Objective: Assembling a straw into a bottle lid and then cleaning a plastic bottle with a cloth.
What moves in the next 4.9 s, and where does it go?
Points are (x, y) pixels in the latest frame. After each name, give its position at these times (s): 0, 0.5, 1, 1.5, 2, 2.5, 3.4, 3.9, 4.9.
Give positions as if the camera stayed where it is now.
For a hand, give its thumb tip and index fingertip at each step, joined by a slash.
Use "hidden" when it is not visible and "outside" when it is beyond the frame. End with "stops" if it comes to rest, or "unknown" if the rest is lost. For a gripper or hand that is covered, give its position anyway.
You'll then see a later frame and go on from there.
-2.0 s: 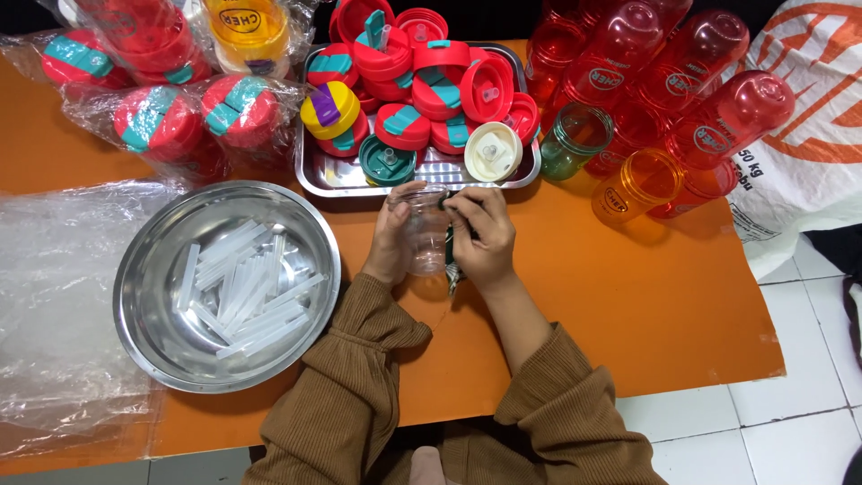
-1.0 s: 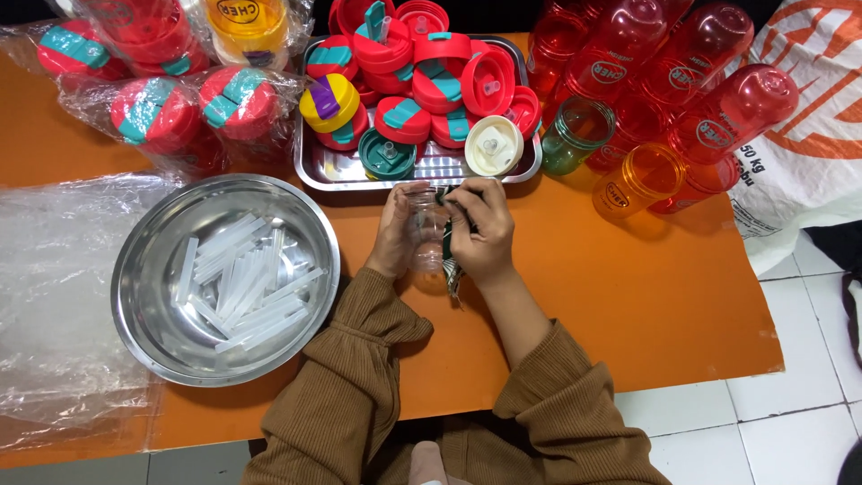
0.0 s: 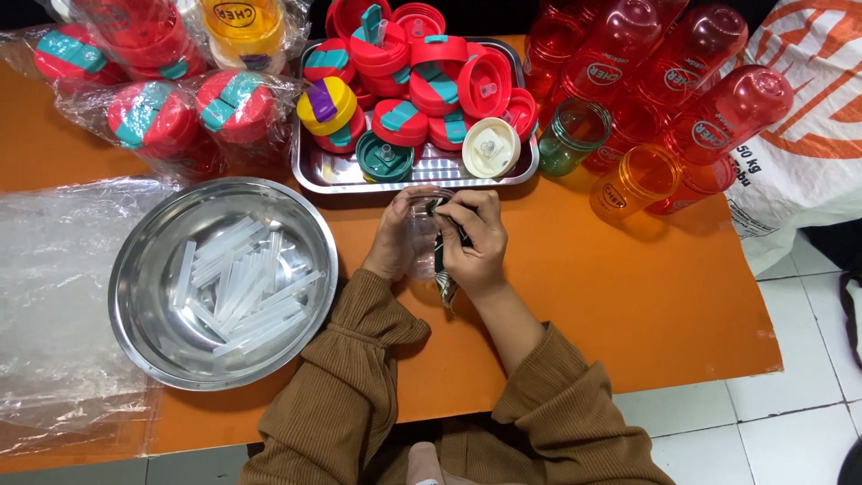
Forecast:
clear plastic bottle: (424, 234) (426, 233) (426, 233) (423, 229) (424, 233) (423, 230) (421, 220) (419, 214) (436, 216)
green and white patterned cloth: (443, 256) (447, 252) (446, 254) (443, 253) (443, 257) (447, 251) (444, 252) (447, 255) (472, 239)
left hand: (402, 202)/(433, 186) (401, 209)/(430, 176) (413, 230)/(426, 179) (427, 224)/(426, 182) (419, 219)/(420, 188) (432, 225)/(417, 186) (423, 228)/(421, 178) (432, 244)/(409, 165) (459, 244)/(426, 177)
right hand: (440, 210)/(437, 211) (454, 205)/(452, 204) (451, 205)/(446, 206) (444, 207)/(442, 207) (444, 214)/(441, 213) (450, 208)/(448, 207) (453, 205)/(449, 203) (463, 211)/(452, 193) (484, 193)/(473, 175)

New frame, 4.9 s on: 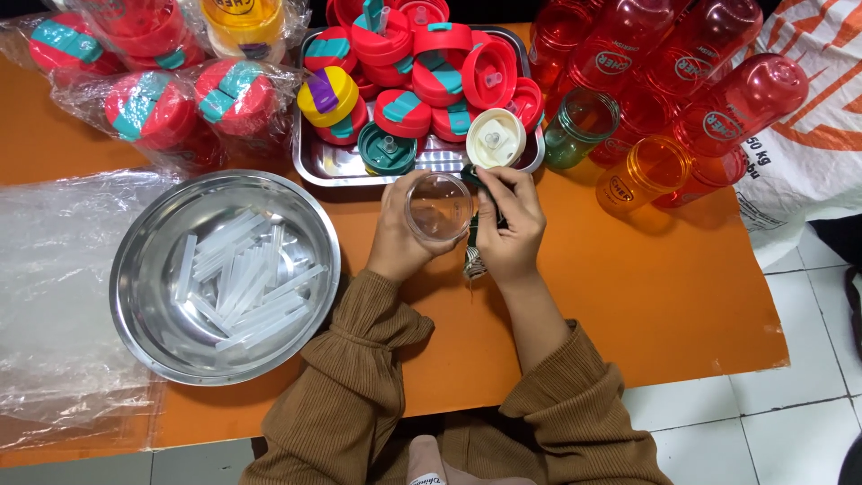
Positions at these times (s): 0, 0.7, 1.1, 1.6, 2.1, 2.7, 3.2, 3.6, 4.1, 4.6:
clear plastic bottle: (439, 210) (435, 221) (440, 224) (428, 207) (416, 198) (446, 201) (414, 211) (398, 189) (433, 196) (433, 203)
green and white patterned cloth: (475, 234) (426, 204) (436, 196) (475, 279) (437, 206) (429, 198) (422, 191) (402, 197) (477, 203) (480, 265)
left hand: (462, 239)/(429, 171) (451, 232)/(441, 184) (454, 240)/(442, 190) (454, 223)/(413, 169) (444, 216)/(392, 165) (437, 222)/(424, 174) (399, 204)/(403, 171) (379, 191)/(387, 169) (455, 220)/(407, 165) (432, 226)/(419, 166)
right hand: (488, 188)/(477, 169) (444, 213)/(423, 217) (456, 205)/(434, 207) (478, 198)/(452, 194) (452, 218)/(426, 221) (446, 220)/(424, 218) (425, 226)/(421, 192) (396, 240)/(388, 208) (493, 191)/(481, 175) (442, 241)/(458, 166)

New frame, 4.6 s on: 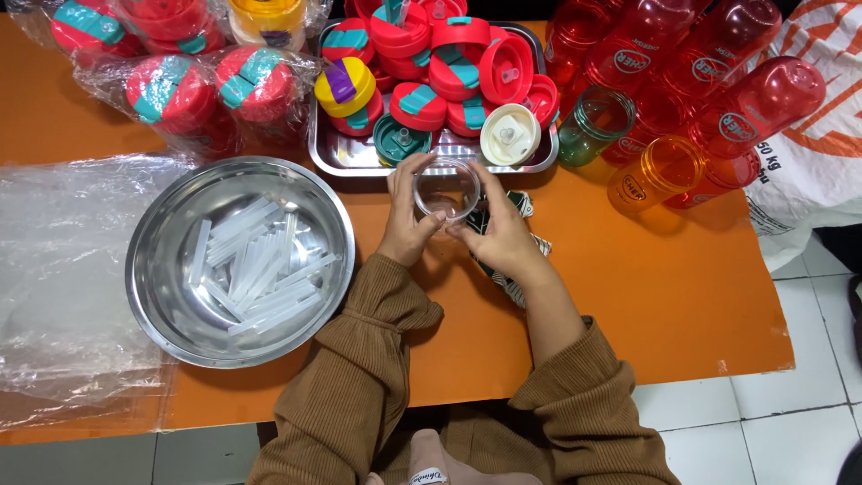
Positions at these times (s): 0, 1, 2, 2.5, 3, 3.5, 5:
green and white patterned cloth: (519, 249) (519, 249) (519, 249) (519, 249) (514, 257) (478, 211) (448, 231)
translucent plastic straw: hidden hidden hidden (426, 194) (457, 168) (470, 183) (409, 194)
left hand: (446, 217)/(434, 158) (318, 238)/(315, 230) (294, 274)/(236, 231) (435, 218)/(426, 194) (451, 187)/(448, 160) (455, 201)/(435, 161) (399, 192)/(419, 186)
right hand: (455, 233)/(474, 158) (368, 267)/(348, 262) (329, 264)/(290, 228) (481, 206)/(478, 164) (506, 228)/(501, 213) (475, 206)/(476, 174) (441, 230)/(453, 224)

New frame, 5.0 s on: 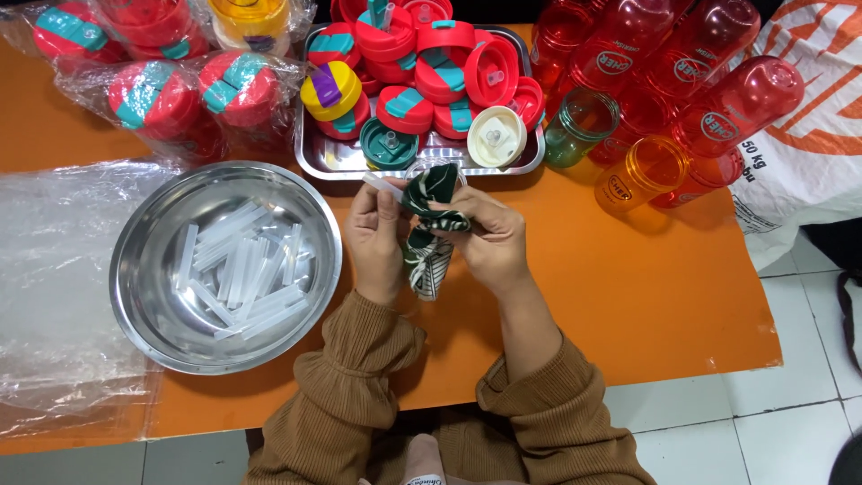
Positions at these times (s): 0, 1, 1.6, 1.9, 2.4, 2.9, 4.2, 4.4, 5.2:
green and white patterned cloth: (432, 226) (463, 219) (483, 221) (500, 214) (467, 204) (475, 206) (441, 217) (456, 207) (447, 224)
translucent plastic straw: (392, 190) (467, 202) (468, 222) (470, 204) (377, 194) (466, 209) (397, 197) (408, 201) (458, 208)
left hand: (382, 188)/(402, 182) (442, 213)/(444, 231) (462, 229)/(453, 251) (443, 207)/(449, 214) (388, 195)/(398, 190) (457, 215)/(465, 207) (377, 185)/(366, 143) (396, 207)/(384, 153) (435, 212)/(408, 153)
right hand: (425, 226)/(437, 219) (477, 200)/(478, 199) (497, 194)/(497, 191) (520, 178)/(515, 174) (476, 194)/(478, 193) (483, 198)/(483, 196) (432, 218)/(433, 214) (461, 204)/(456, 202) (432, 218)/(441, 206)

